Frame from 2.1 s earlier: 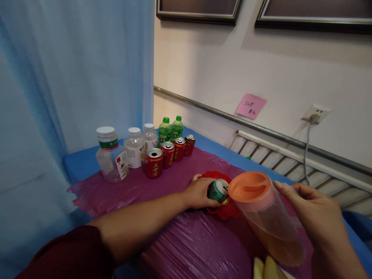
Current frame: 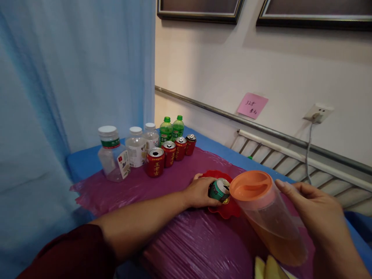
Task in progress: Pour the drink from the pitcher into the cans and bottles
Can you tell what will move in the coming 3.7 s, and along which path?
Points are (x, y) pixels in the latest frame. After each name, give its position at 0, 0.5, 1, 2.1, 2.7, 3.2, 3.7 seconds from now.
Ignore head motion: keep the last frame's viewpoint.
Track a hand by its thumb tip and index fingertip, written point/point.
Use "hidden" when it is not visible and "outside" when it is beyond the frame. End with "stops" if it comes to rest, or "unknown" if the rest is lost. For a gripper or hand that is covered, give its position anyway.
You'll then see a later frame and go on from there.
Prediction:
clear pitcher with orange lid: (270, 219) (270, 218) (266, 200) hidden (281, 199) stops
green drink can: (220, 191) (219, 190) (219, 188) (218, 187) (219, 186) (219, 181) (224, 179)
left hand: (224, 207)/(222, 188) (223, 207)/(223, 187) (222, 205)/(222, 182) (217, 201)/(220, 180) (218, 200)/(222, 179) (223, 196)/(220, 169) (223, 193)/(223, 167)
right hand: (275, 182)/(284, 195) (274, 182)/(283, 195) (297, 177)/(302, 193) unknown

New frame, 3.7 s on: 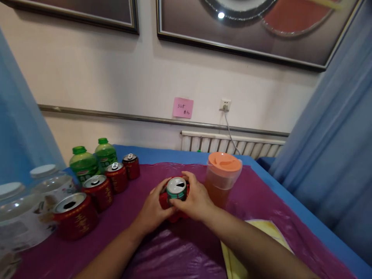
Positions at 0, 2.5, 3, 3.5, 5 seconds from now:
green drink can: (177, 191) (253, 173) stops
red drink can: (76, 216) (60, 228) (165, 175) (179, 191) (174, 192)
left hand: (180, 206)/(173, 180) (175, 210)/(180, 198) unknown
right hand: (172, 201)/(181, 173) (42, 251)/(46, 222) (163, 187)/(161, 166) (180, 197)/(177, 174) (235, 161)/(229, 165)

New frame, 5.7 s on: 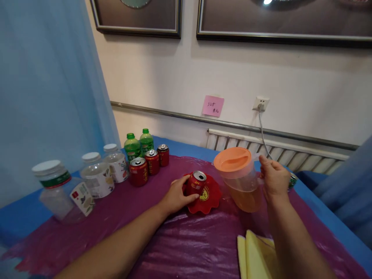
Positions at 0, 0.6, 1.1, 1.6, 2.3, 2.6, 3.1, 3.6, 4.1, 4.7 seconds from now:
clear pitcher with orange lid: (240, 179) (238, 189) (235, 193) (233, 194) (233, 196) stops
left hand: (198, 196)/(195, 175) (199, 201)/(196, 182) (199, 203)/(196, 182) (200, 203)/(197, 184) stops
right hand: (259, 157)/(262, 169) (250, 159)/(256, 172) (245, 161)/(253, 175) (244, 161)/(252, 176) stops

